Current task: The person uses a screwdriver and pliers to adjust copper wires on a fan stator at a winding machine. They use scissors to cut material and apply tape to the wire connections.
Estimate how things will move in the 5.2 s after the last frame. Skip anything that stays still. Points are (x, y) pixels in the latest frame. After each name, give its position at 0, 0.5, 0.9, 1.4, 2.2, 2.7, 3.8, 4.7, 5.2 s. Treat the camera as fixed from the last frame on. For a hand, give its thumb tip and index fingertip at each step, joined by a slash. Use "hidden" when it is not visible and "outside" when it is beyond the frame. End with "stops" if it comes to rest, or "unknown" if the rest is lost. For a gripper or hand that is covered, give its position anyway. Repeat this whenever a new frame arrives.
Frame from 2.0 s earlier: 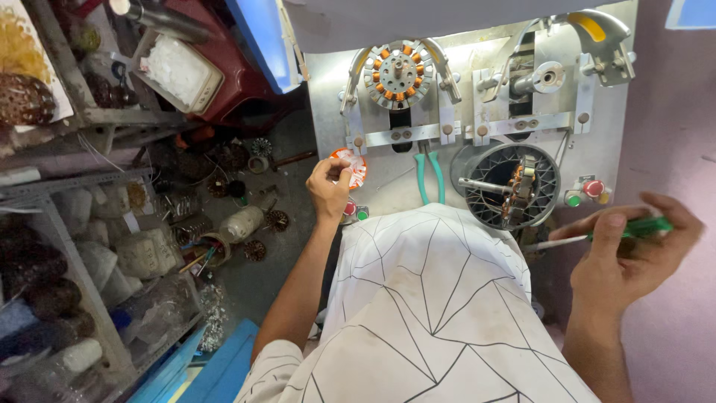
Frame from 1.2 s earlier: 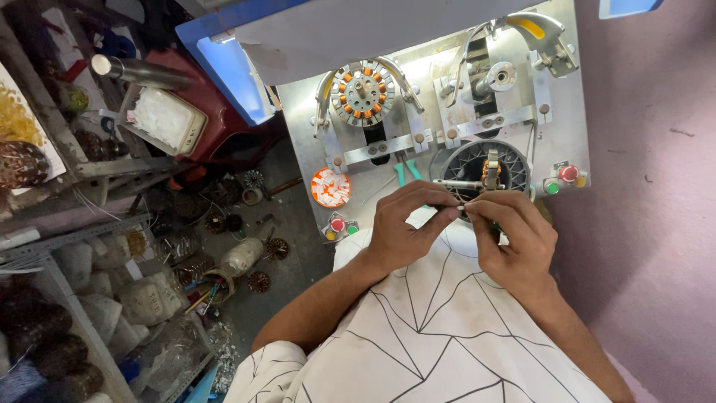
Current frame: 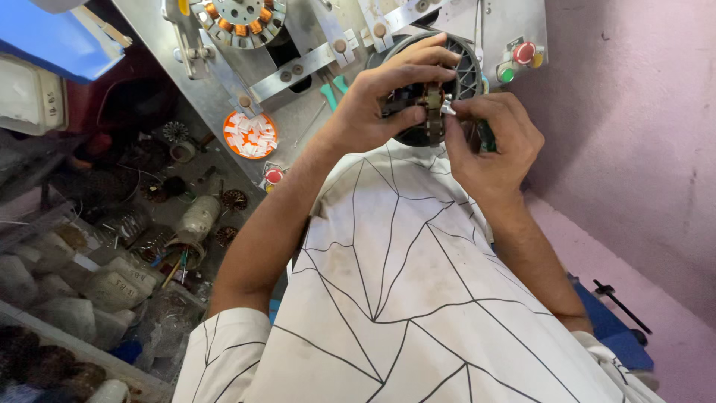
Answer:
green-handled screwdriver: (484, 134) (473, 133) (474, 114) (485, 93) (544, 107) (491, 147) (503, 64) (486, 271) (411, 171)
copper-wound fan stator with shaft: (433, 109) (429, 112) (431, 114) (432, 116) (432, 110) (425, 100) (427, 100) (418, 79) (418, 79)
left hand: (429, 117)/(448, 76) (427, 119)/(437, 83) (427, 113)/(440, 83) (424, 126)/(439, 89) (449, 151)/(456, 57) (422, 113)/(440, 71) (425, 101)/(440, 71) (242, 129)/(232, 124) (272, 150)/(264, 144)
right hand: (452, 114)/(460, 105) (444, 113)/(451, 105) (445, 114)/(450, 104) (447, 114)/(452, 97) (524, 102)/(577, 81) (461, 131)/(528, 150) (467, 78)/(521, 40) (442, 207)/(435, 186) (384, 166)/(362, 144)

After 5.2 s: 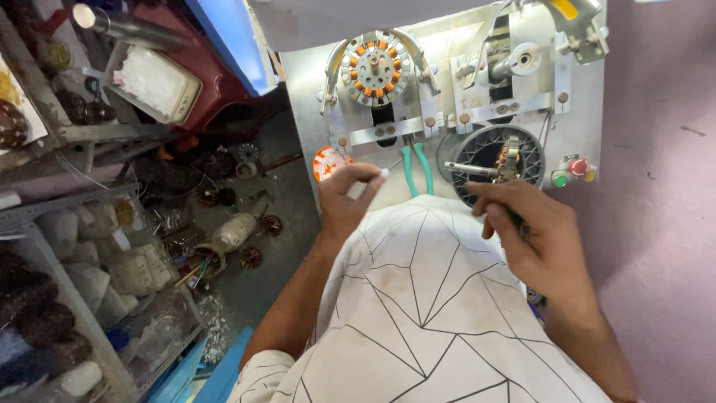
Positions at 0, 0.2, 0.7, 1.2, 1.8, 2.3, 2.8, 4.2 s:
green-handled screwdriver: (512, 217) (502, 221) (532, 223) (559, 224) (549, 222) (556, 202) (563, 184) (563, 229)
copper-wound fan stator with shaft: (508, 162) (508, 162) (508, 162) (502, 176) (499, 185) (500, 183) (505, 190) (490, 184)
small white insulation piece: (384, 174) (462, 204) (492, 208) (532, 188) (522, 183) hidden hidden hidden
left hand: (381, 179)/(377, 173) (451, 204)/(451, 185) (486, 205)/(486, 197) (502, 184)/(524, 151) (510, 187)/(524, 165) (510, 180)/(527, 164) (506, 190)/(530, 165) (500, 190)/(527, 156)
right hand: (490, 208)/(476, 188) (459, 213)/(465, 193) (501, 207)/(508, 197) (535, 196)/(545, 191) (524, 190)/(534, 185) (520, 191)/(526, 182) (521, 192)/(529, 180) (537, 215)/(596, 235)

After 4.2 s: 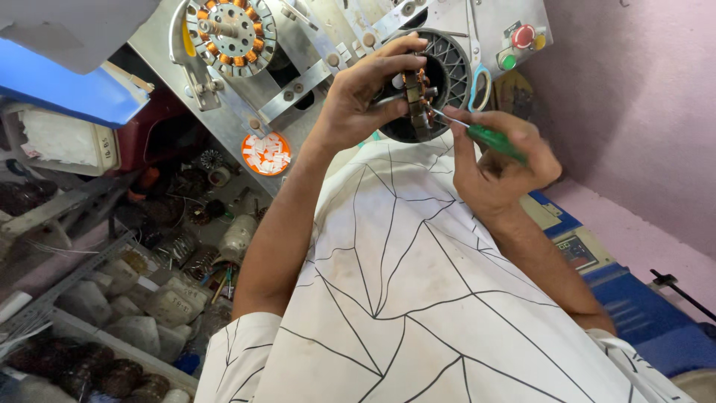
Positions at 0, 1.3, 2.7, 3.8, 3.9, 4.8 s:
green-handled screwdriver: (481, 134) (544, 114) (466, 90) (456, 128) (477, 109) (461, 109)
copper-wound fan stator with shaft: (417, 101) (421, 100) (428, 67) (428, 67) (428, 67) (430, 85)
small white insulation piece: hidden hidden hidden (425, 126) (440, 101) (430, 78)
left hand: (411, 112)/(420, 62) (407, 112)/(423, 71) (278, 157)/(270, 154) (418, 129)/(415, 114) (419, 112)/(412, 92) (414, 84)/(421, 48)
right hand: (455, 126)/(512, 131) (466, 101)/(466, 108) (436, 77)/(439, 49) (438, 118)/(440, 113) (453, 101)/(456, 94) (434, 85)/(435, 77)

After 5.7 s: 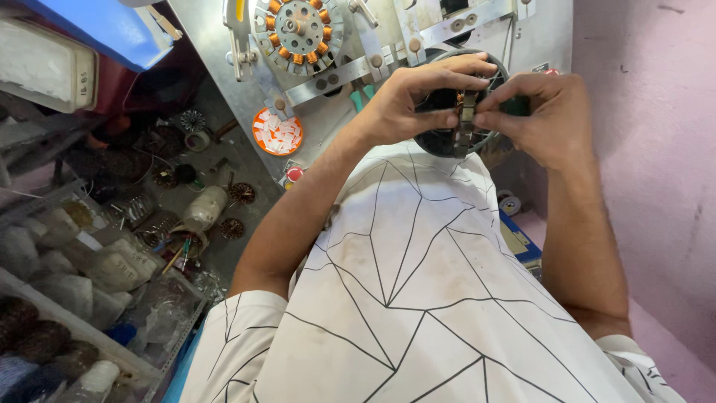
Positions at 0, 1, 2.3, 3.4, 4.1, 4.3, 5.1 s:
green-handled screwdriver: (516, 106) (578, 132) (511, 134) (567, 100) (556, 129) (464, 170) (488, 164)
copper-wound fan stator with shaft: (465, 116) (488, 110) (454, 108) (448, 83) stops
small white insulation piece: hidden hidden hidden hidden hidden (302, 135) (458, 153)
left hand: (458, 126)/(481, 84) (491, 157)/(520, 60) (446, 119)/(468, 84) (310, 108)/(303, 104) (244, 123)/(239, 120) (296, 144)/(290, 135) (448, 153)/(452, 143)
right hand: (478, 117)/(485, 106) (587, 115)/(632, 85) (483, 126)/(520, 137) (554, 106)/(557, 99) (542, 128)/(566, 100) (433, 157)/(425, 143) (464, 146)/(469, 143)

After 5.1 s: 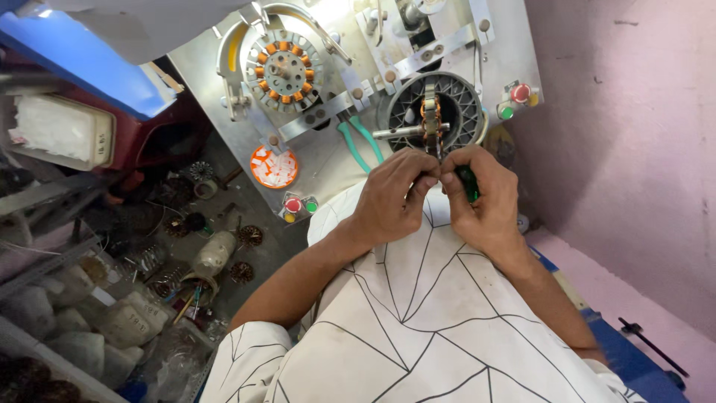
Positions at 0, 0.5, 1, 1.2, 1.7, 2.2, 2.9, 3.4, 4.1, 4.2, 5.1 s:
green-handled screwdriver: (468, 182) (479, 171) (467, 167) (467, 163) (486, 139) (479, 139) (500, 173) (472, 165) (482, 120) (471, 150) (500, 154)
copper-wound fan stator with shaft: (432, 121) (437, 148) (436, 145) (438, 146) (443, 152) (439, 147) (427, 139) (424, 149) (432, 150) (434, 153) (434, 125)
small white insulation piece: (440, 176) (446, 147) hidden hidden hidden hidden hidden hidden hidden hidden hidden
left hand: (431, 176)/(432, 167) (429, 152)/(445, 118) (429, 144)/(442, 121) (430, 147)/(440, 123) (430, 162)/(442, 128) (422, 166)/(437, 121) (421, 154)/(432, 106) (421, 159)/(432, 128) (424, 148)/(436, 125) (426, 146)/(437, 118) (279, 176)/(273, 172)
right hand: (445, 170)/(449, 166) (450, 152)/(457, 144) (447, 150)/(448, 144) (445, 152)/(447, 146) (451, 156)/(454, 143) (446, 153)/(458, 127) (469, 163)/(536, 162) (447, 157)/(475, 154) (454, 136)/(491, 90) (446, 148)/(470, 127) (465, 163)/(519, 126)

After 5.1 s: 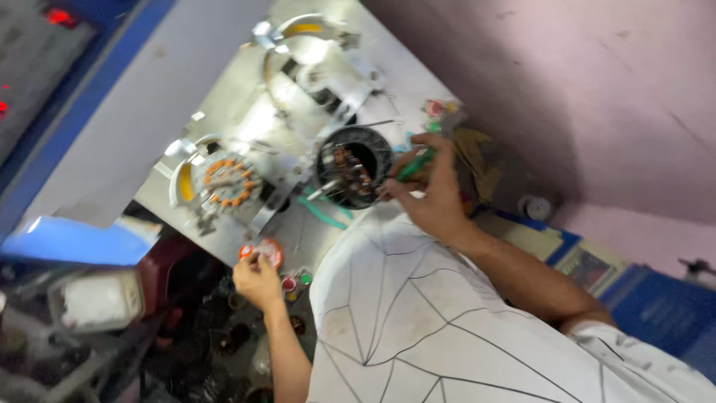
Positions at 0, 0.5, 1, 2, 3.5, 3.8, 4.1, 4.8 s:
green-handled screwdriver: (412, 168) (398, 189) (384, 212) (391, 188) (395, 158) (394, 153) (395, 147) (412, 188)
copper-wound fan stator with shaft: (350, 174) (350, 174) (350, 174) (365, 184) (368, 182) (372, 181) (359, 175) (360, 176)
small white insulation piece: hidden hidden (355, 220) (365, 181) hidden hidden hidden hidden
left hand: (264, 257)/(257, 256) (264, 245)/(252, 248) (349, 225)/(344, 217) (354, 193)/(349, 164) (356, 196)/(351, 168) (361, 197)/(356, 171) (374, 211)/(337, 154) (356, 190)/(349, 157)
right hand: (390, 186)/(413, 141) (384, 205)/(374, 194) (364, 226)/(362, 213) (372, 183)/(370, 176) (379, 181)/(376, 172) (381, 182)/(377, 170) (387, 162)/(385, 123) (390, 188)/(425, 185)

